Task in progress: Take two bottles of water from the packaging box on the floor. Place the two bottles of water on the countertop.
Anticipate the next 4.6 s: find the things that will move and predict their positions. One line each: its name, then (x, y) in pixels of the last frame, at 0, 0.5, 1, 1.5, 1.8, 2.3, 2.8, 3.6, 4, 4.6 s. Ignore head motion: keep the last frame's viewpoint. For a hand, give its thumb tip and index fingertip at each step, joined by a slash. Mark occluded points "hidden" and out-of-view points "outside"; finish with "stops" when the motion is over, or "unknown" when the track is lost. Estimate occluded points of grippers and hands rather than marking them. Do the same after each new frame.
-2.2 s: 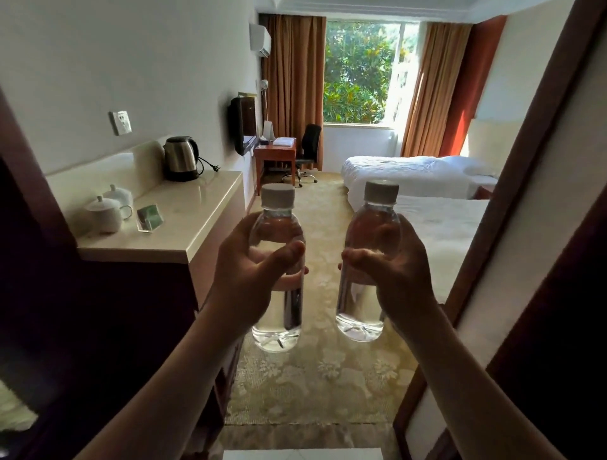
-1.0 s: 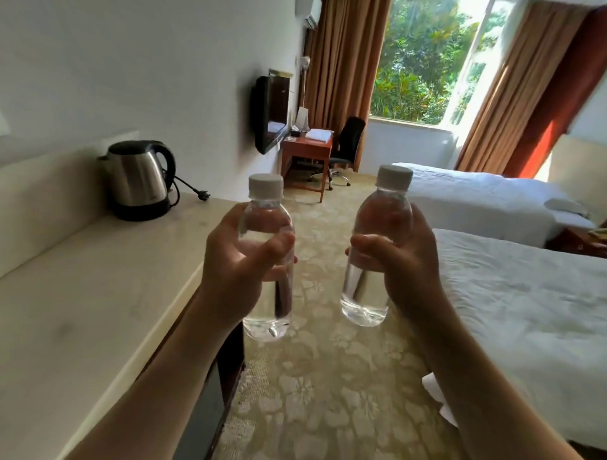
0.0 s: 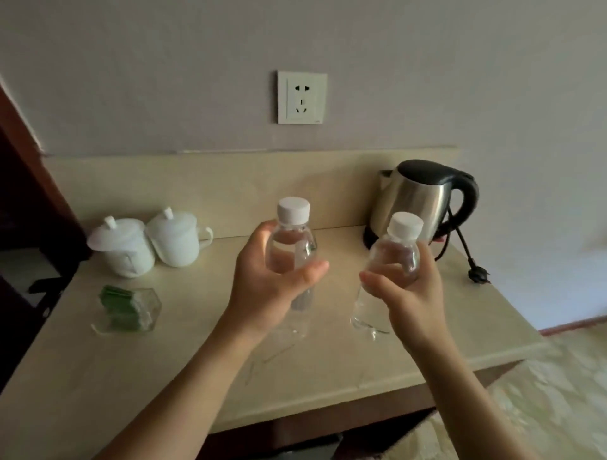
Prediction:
clear water bottle with white cap: (291, 266) (295, 267) (293, 268) (287, 249) (285, 231) (277, 207) (277, 205) (297, 195) hidden hidden
clear water bottle with white cap: (388, 275) (350, 258) (346, 262) (329, 241) (316, 226) (306, 204) (305, 202) (321, 194) hidden hidden
left hand: (325, 261)/(305, 230) (318, 271)/(298, 247) (300, 312)/(286, 285) (305, 283)/(284, 256) (294, 267)/(282, 244) (277, 239)/(267, 215) (279, 234)/(269, 215) (268, 265)/(267, 259) outside unknown
right hand: (363, 279)/(380, 252) (332, 268)/(348, 243) (336, 306)/(340, 272) (318, 282)/(327, 260) (304, 264)/(317, 247) (293, 236)/(309, 226) (292, 235)/(307, 223) (278, 252)/(282, 247) outside unknown

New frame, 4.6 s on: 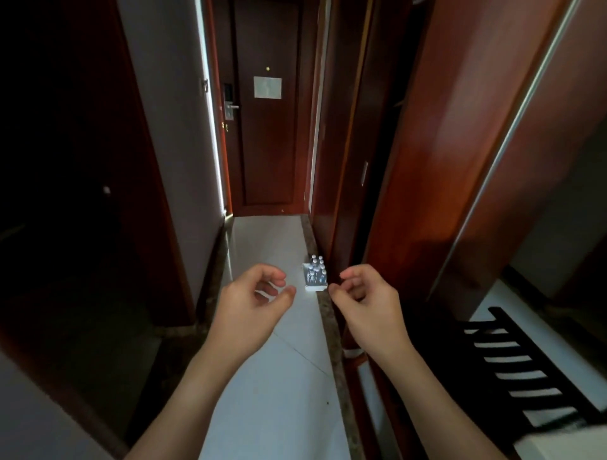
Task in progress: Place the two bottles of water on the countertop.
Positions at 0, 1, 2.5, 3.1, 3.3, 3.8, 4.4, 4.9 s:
clear water bottle with white cap: hidden hidden (310, 258) (310, 258) (310, 258) (310, 270) (316, 241) (329, 163)
clear water bottle with white cap: hidden hidden (312, 264) (312, 264) (312, 264) (311, 279) (321, 252) (335, 166)
left hand: (289, 288)/(285, 283) (265, 161)/(262, 160) (305, 155)/(305, 154) (318, 194)/(319, 196) (314, 225)/(315, 224) (309, 273)/(313, 270) (315, 244)/(318, 242) (329, 164)/(333, 165)
right hand: (330, 285)/(339, 279) (279, 165)/(283, 163) (315, 161)/(317, 162) (322, 199)/(325, 199) (317, 222)/(320, 223) (306, 275)/(315, 276) (313, 247)/(320, 250) (330, 163)/(336, 164)

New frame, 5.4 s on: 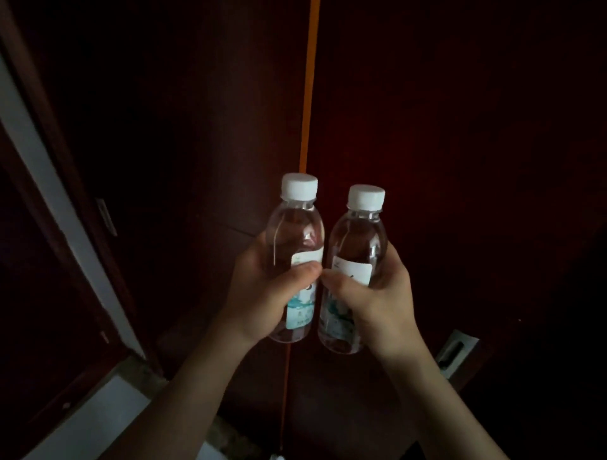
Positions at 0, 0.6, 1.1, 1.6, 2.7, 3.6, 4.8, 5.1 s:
clear water bottle with white cap: (295, 258) outside hidden hidden hidden hidden hidden hidden
clear water bottle with white cap: (353, 269) outside hidden hidden hidden hidden hidden hidden
left hand: (316, 273)/(313, 249) outside unknown
right hand: (321, 276)/(340, 252) outside unknown

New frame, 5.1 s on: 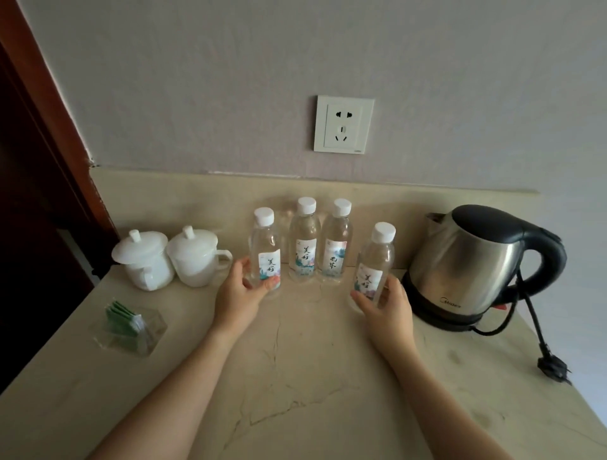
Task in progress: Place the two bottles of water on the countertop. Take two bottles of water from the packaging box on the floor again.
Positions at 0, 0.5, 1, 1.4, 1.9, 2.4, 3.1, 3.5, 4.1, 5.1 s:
clear water bottle with white cap: (266, 252) (274, 237) (275, 237) (282, 243) (282, 243) hidden hidden hidden hidden hidden
clear water bottle with white cap: (374, 267) (366, 242) (366, 242) (373, 243) hidden hidden hidden hidden hidden hidden
left hand: (277, 277)/(257, 262) (283, 266)/(269, 251) (283, 266)/(270, 252) (280, 299)/(270, 277) outside unknown
right hand: (353, 294)/(370, 284) (351, 269)/(364, 257) (351, 269)/(362, 258) (350, 288)/(386, 275) outside unknown

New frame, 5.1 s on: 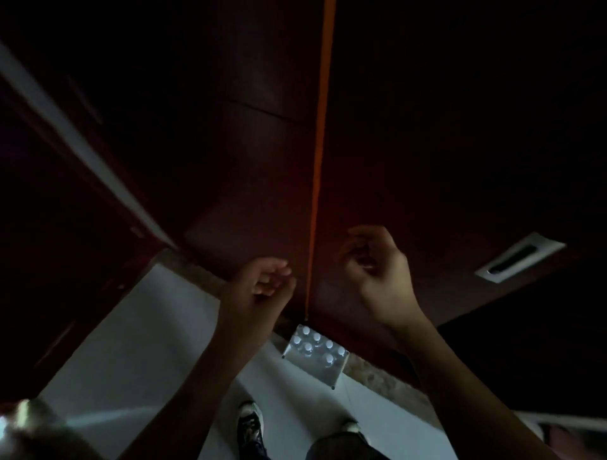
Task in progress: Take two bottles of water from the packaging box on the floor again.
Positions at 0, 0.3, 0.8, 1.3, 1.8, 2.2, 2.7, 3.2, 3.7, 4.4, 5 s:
clear water bottle with white cap: (308, 349) (308, 349) (308, 349) (308, 349) (312, 353) (315, 358) (328, 313) (345, 255) (531, 49) hidden hidden
clear water bottle with white cap: (328, 360) (328, 360) (328, 360) (328, 360) (331, 362) (331, 362) (349, 318) (391, 269) hidden hidden hidden
left hand: (290, 280)/(287, 266) (304, 271)/(306, 256) (315, 327)/(316, 317) (316, 353)/(317, 337) (315, 356)/(312, 343) (320, 361)/(316, 351) (329, 317)/(333, 307) (356, 253)/(368, 237) unknown
right hand: (340, 257)/(345, 235) (362, 257)/(375, 247) (350, 319)/(360, 313) (330, 359)/(341, 354) (322, 362)/(334, 356) (320, 360)/(333, 357) (342, 317)/(350, 310) (382, 249)/(393, 242) unknown

